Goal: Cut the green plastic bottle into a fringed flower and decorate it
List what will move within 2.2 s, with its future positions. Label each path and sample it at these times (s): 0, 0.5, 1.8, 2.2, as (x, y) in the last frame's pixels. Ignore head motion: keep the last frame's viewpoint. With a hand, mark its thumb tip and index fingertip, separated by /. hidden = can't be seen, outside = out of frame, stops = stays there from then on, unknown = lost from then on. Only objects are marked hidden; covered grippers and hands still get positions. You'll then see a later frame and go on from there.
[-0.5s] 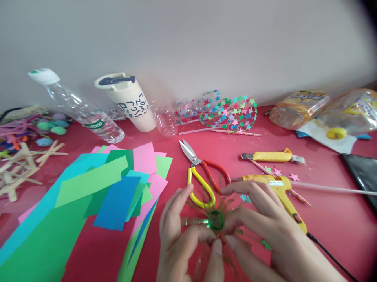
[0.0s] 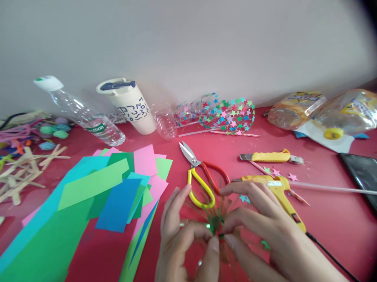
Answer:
green fringed plastic bottle flower: (216, 223) (219, 229) (234, 259) (216, 239)
left hand: (206, 233)/(213, 247) (199, 237)/(209, 237) (175, 223)/(178, 209) (218, 257)/(220, 224)
right hand: (239, 232)/(227, 238) (242, 224)/(234, 234) outside (255, 254)/(246, 266)

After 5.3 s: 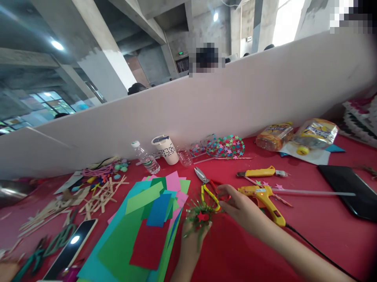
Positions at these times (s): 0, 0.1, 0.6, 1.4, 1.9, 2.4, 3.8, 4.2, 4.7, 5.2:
green fringed plastic bottle flower: hidden (201, 216) (202, 211) (200, 212) (205, 202) stops
red paper star: hidden (206, 214) (203, 213) (208, 205) (204, 207) stops
scissors with red and yellow handles: (207, 187) (207, 187) (207, 187) (205, 175) stops
right hand: (221, 202)/(217, 194) (221, 203)/(216, 193) (223, 194)/(222, 189) (218, 176)/(218, 168) (255, 217)/(257, 218) (247, 217)/(244, 207) (234, 205)/(231, 197) (244, 193)/(245, 202) (250, 204)/(244, 204) (248, 199)/(251, 209)

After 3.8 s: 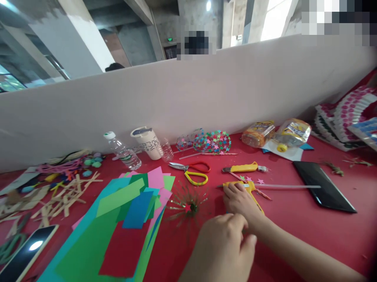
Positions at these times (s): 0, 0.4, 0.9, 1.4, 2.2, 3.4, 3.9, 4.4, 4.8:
light blue paper star: hidden (228, 199) (228, 200) (230, 200) (211, 192) (208, 188) (208, 188) (211, 188) (180, 183)
yellow hot glue gun: (246, 186) (246, 186) (246, 186) (246, 186) (244, 174) (255, 201) (255, 200) (254, 203) (243, 185)
left hand: (247, 237)/(250, 236) (228, 209)/(229, 213) (226, 199)/(229, 208) (228, 203)/(230, 210) (212, 196)/(213, 204) (207, 192)/(208, 198) (207, 193)/(208, 199) (207, 193)/(209, 198) (179, 185)/(180, 192)
right hand: (218, 202)/(216, 194) (229, 191)/(230, 199) (235, 202)/(229, 202) (233, 197)/(236, 207) (251, 189)/(249, 190) (241, 207)/(238, 211) (240, 207)/(235, 208) (240, 206)/(237, 205) (242, 194)/(252, 201)

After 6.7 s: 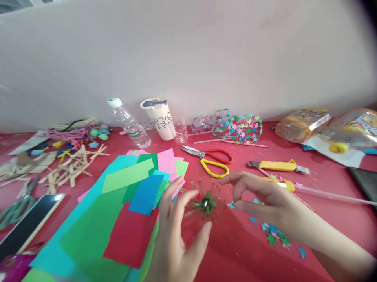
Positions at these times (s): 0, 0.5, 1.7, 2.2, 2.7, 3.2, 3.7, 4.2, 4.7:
green fringed plastic bottle flower: (206, 205) (209, 204) (206, 206) (205, 205) (207, 206) (204, 206) (207, 209) (208, 210) (210, 212)
red paper star: (206, 205) (206, 205) (204, 204) (210, 207) (218, 210) (216, 208) (219, 213) (218, 214) hidden
light blue paper star: (232, 205) (208, 201) (205, 211) (209, 220) (211, 221) (212, 222) (210, 223) (210, 223) (207, 218)
left hand: (200, 218)/(198, 196) (195, 218)/(204, 206) (196, 220)/(206, 215) (203, 225)/(213, 222) (204, 227)/(215, 227) (203, 228)/(215, 228) (203, 229)/(213, 233) (202, 229)/(212, 235) (202, 227)/(210, 230)
right hand: (234, 203)/(238, 205) (218, 204)/(214, 208) (217, 212)/(214, 220) (223, 221)/(215, 229) (220, 220)/(219, 230) (222, 220)/(219, 226) (221, 221)/(219, 226) (224, 221)/(219, 229) (222, 221)/(216, 228)

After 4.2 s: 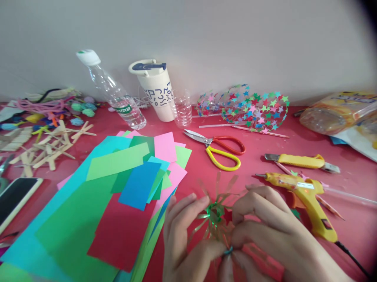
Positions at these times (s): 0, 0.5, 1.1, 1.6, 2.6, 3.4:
green fringed plastic bottle flower: (216, 212) (219, 217) (225, 216) (230, 222) stops
left hand: (211, 245)/(224, 253) (210, 240)/(222, 247) (218, 227)/(225, 237) (221, 228)/(224, 233) (201, 233)/(204, 249) (225, 234)/(228, 215)
right hand: (243, 238)/(238, 252) (241, 238)/(234, 252) (277, 232)/(266, 238) (289, 232)/(280, 235) (284, 235)/(281, 238) (317, 247)/(310, 248)

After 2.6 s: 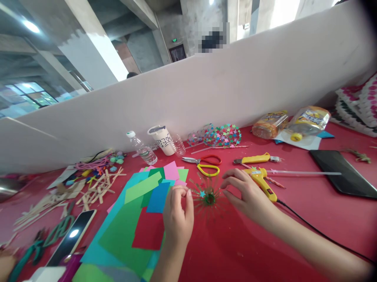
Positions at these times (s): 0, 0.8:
left hand: (188, 194)/(190, 198) (198, 192)/(199, 185)
right hand: (227, 191)/(224, 191) (238, 190)/(235, 192)

